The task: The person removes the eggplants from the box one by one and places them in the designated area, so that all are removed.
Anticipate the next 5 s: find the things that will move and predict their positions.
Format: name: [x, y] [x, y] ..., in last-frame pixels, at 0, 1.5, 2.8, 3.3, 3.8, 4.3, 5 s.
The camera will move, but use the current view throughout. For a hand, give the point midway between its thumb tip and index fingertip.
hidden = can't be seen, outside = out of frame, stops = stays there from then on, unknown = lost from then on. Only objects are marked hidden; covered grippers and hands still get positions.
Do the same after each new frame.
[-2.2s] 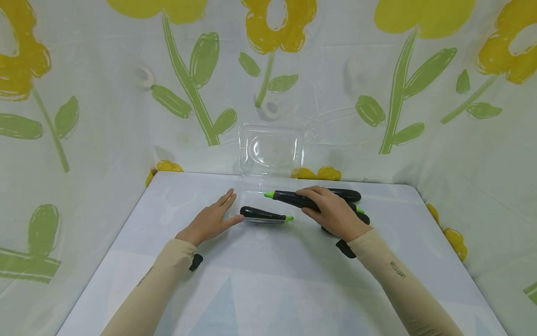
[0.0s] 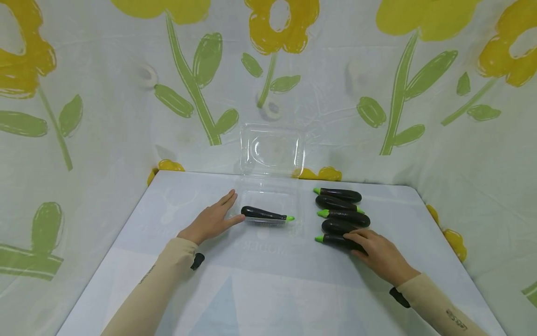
right hand: [348, 246] [353, 242] [353, 238] [352, 225] [333, 220] [307, 209] [275, 208]

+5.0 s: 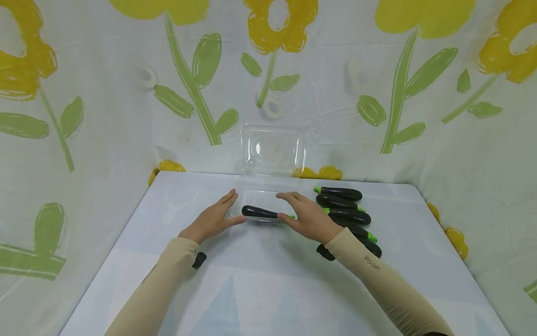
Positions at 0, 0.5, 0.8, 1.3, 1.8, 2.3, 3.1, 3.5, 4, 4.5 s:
dark purple eggplant with green stem: [265, 214] [265, 214] [265, 214] [263, 213] [262, 213] [264, 209] [266, 207] [266, 204] [267, 201] [266, 196]
right hand: [275, 207] [264, 206] [260, 204] [256, 210] [254, 213] [257, 208] [259, 208] [259, 204] [260, 201] [259, 197]

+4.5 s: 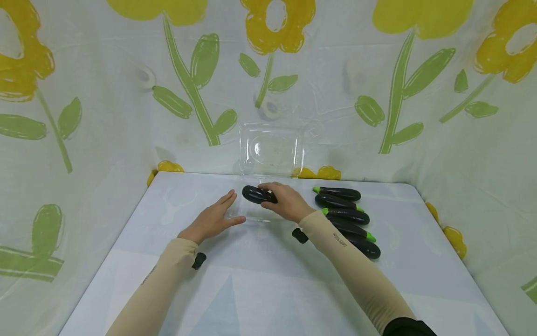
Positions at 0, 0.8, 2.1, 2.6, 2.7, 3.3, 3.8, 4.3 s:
dark purple eggplant with green stem: [264, 196] [270, 200] [321, 213] [336, 232] [339, 234] [347, 244] [348, 250] [351, 251]
right hand: [257, 197] [264, 202] [314, 216] [329, 232] [334, 233] [343, 243] [343, 251] [346, 253]

